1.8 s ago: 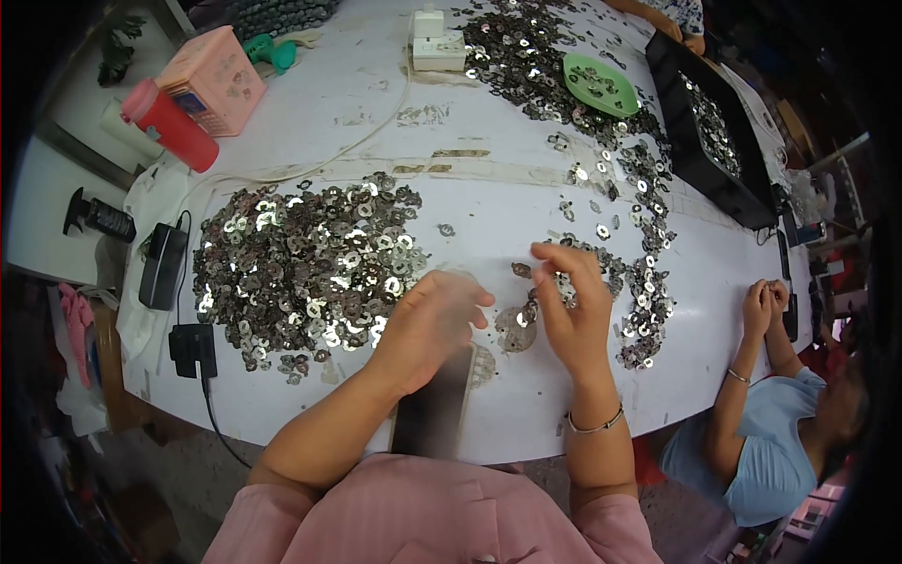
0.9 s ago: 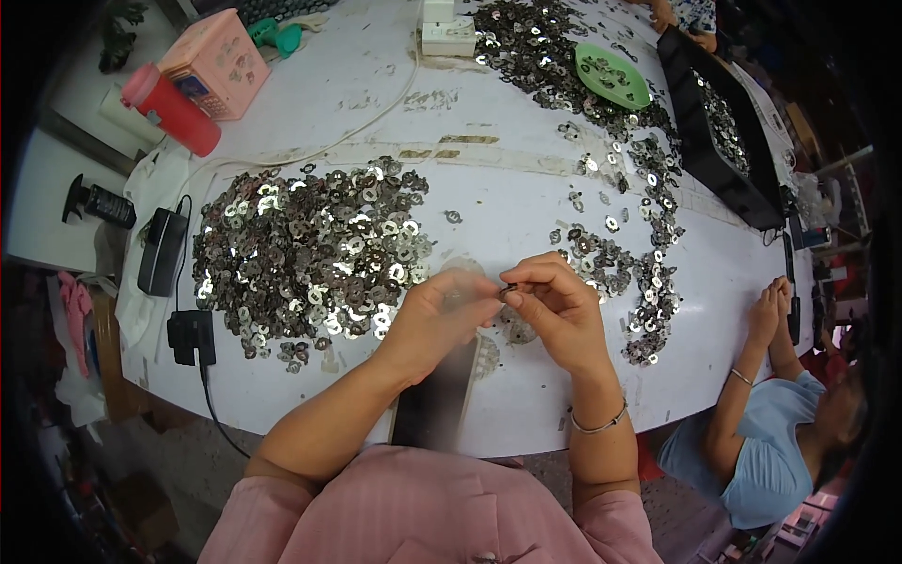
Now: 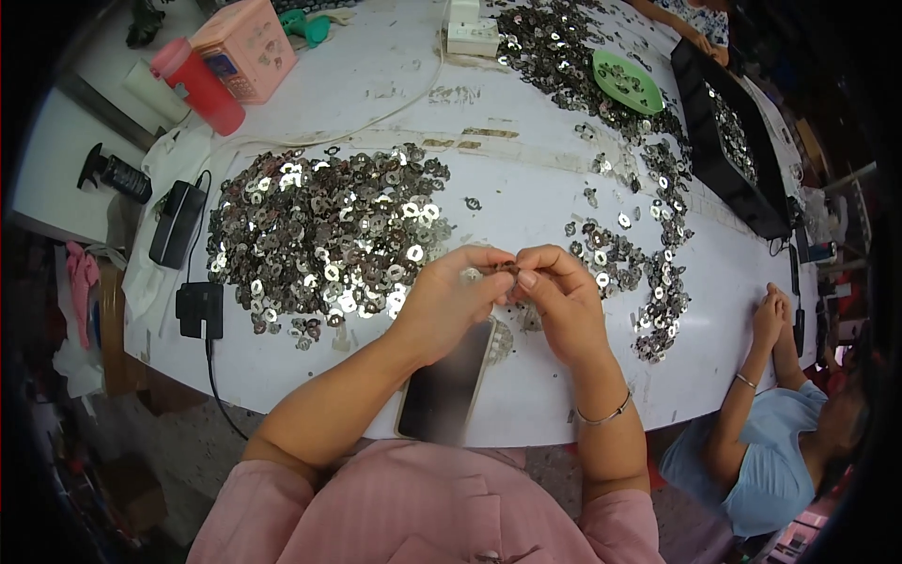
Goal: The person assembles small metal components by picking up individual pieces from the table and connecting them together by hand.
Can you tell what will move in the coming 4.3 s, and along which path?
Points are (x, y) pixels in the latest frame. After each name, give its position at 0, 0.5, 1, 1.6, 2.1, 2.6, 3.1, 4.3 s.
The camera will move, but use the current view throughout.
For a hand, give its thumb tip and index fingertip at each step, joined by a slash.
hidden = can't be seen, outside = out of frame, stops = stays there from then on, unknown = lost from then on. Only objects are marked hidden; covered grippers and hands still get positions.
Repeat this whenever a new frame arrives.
small oval metal plate: hidden hidden hidden (541, 279) (513, 268) (538, 269) (522, 260) (511, 268)
left hand: (503, 277)/(509, 261) (501, 261)/(506, 242) (508, 280)/(511, 247) (455, 227)/(477, 243) (453, 246)/(474, 252) (504, 288)/(509, 269) (506, 287)/(510, 283) (505, 279)/(504, 273)
right hand: (526, 275)/(523, 265) (526, 270)/(528, 262) (537, 275)/(536, 268) (567, 269)/(564, 252) (528, 296)/(526, 281) (550, 291)/(551, 243) (557, 283)/(553, 246) (530, 277)/(522, 261)

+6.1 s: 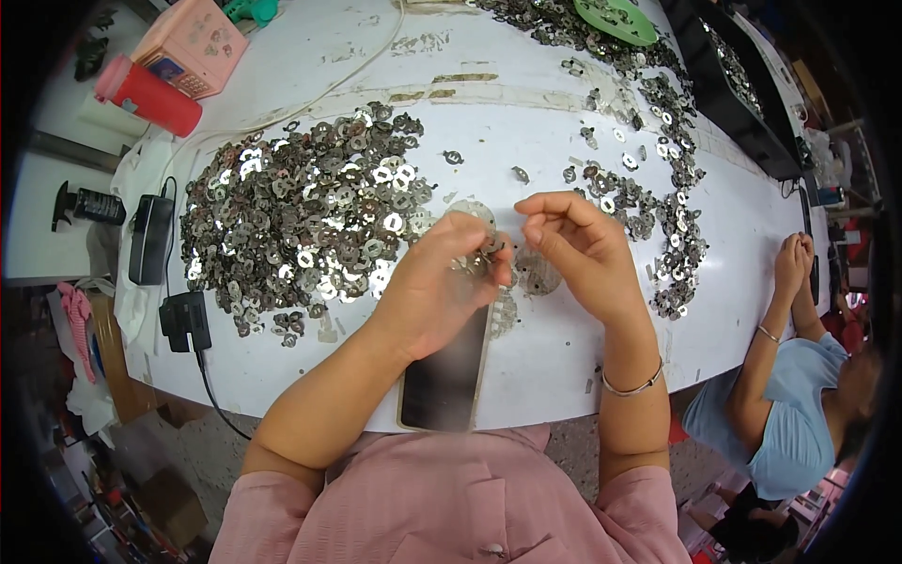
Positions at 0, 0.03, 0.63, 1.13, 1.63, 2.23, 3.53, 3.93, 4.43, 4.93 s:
small oval metal plate: (520, 175) (520, 175) (520, 175) (523, 166) (502, 152) (488, 161) hidden hidden hidden hidden
left hand: (474, 226)/(479, 235) (467, 226)/(472, 235) (481, 234)/(485, 237) (510, 262)/(509, 237) (497, 251)/(497, 234) (477, 226)/(483, 212) (466, 226)/(481, 225) (492, 243)/(501, 241) (476, 230)/(486, 227) (510, 259)/(514, 240)
right hand: (533, 240)/(522, 220) (536, 239)/(526, 219) (534, 262)/(536, 250) (540, 212)/(536, 186) (538, 204)/(525, 160) (509, 173)/(499, 156) (571, 255)/(564, 229) (558, 257)/(565, 223) (537, 251)/(533, 222) (535, 262)/(545, 221)

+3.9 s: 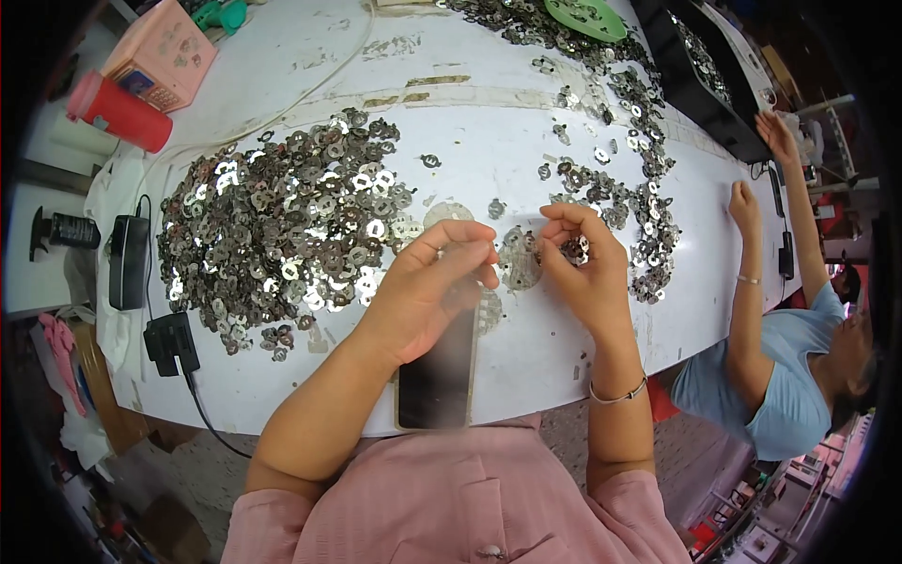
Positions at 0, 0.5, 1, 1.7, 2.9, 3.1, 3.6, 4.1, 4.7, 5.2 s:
handful of small metal plates: (453, 261) (456, 261) (459, 261) (457, 268) hidden hidden (451, 285) (445, 255) (424, 247) (446, 252)
small oval metal plate: (496, 209) (496, 209) (496, 209) (496, 209) (487, 238) (491, 237) (492, 241) hidden hidden hidden
small oval metal plate: hidden hidden hidden hidden hidden hidden hidden hidden (469, 237) (491, 233)
left hand: (476, 243)/(485, 241) (460, 232)/(469, 228) (495, 258)/(497, 238) (461, 228)/(474, 226) (482, 250)/(477, 243) (481, 247)/(478, 235) (464, 230)/(485, 234) (428, 207)/(461, 235) (408, 201)/(433, 225) (472, 236)/(472, 232)
right hand: (539, 252)/(544, 219) (518, 247)/(513, 220) (519, 259)/(526, 219) (532, 226)/(526, 205) (506, 237)/(495, 217) (511, 247)/(505, 214) (514, 245)/(514, 209) (512, 246)/(506, 212) (501, 257)/(503, 245) (506, 239)/(500, 235)

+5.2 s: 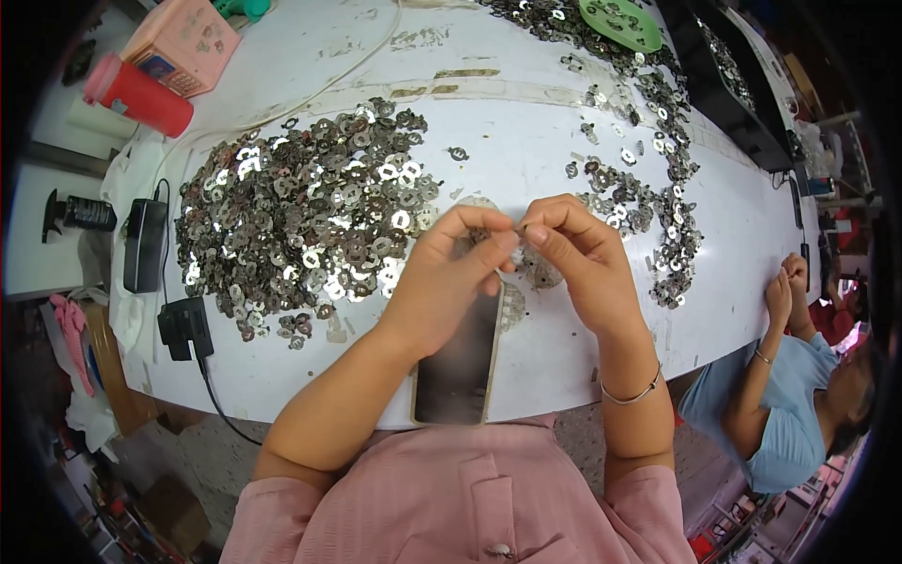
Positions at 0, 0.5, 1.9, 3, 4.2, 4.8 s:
handful of small metal plates: (472, 247) (478, 271) (474, 253) (487, 297) (498, 304) hidden
small clump of metal plates: hidden hidden hidden hidden (570, 265) (544, 265)
left hand: (500, 232)/(500, 228) (491, 225)/(493, 236) (509, 251)/(509, 245) (517, 258)/(520, 254) (526, 261)/(532, 265) (523, 260)/(529, 262)
right hand: (533, 236)/(527, 232) (584, 241)/(588, 226) (560, 255)/(554, 222) (552, 255)/(547, 244) (585, 255)/(577, 234) (567, 256)/(560, 229)

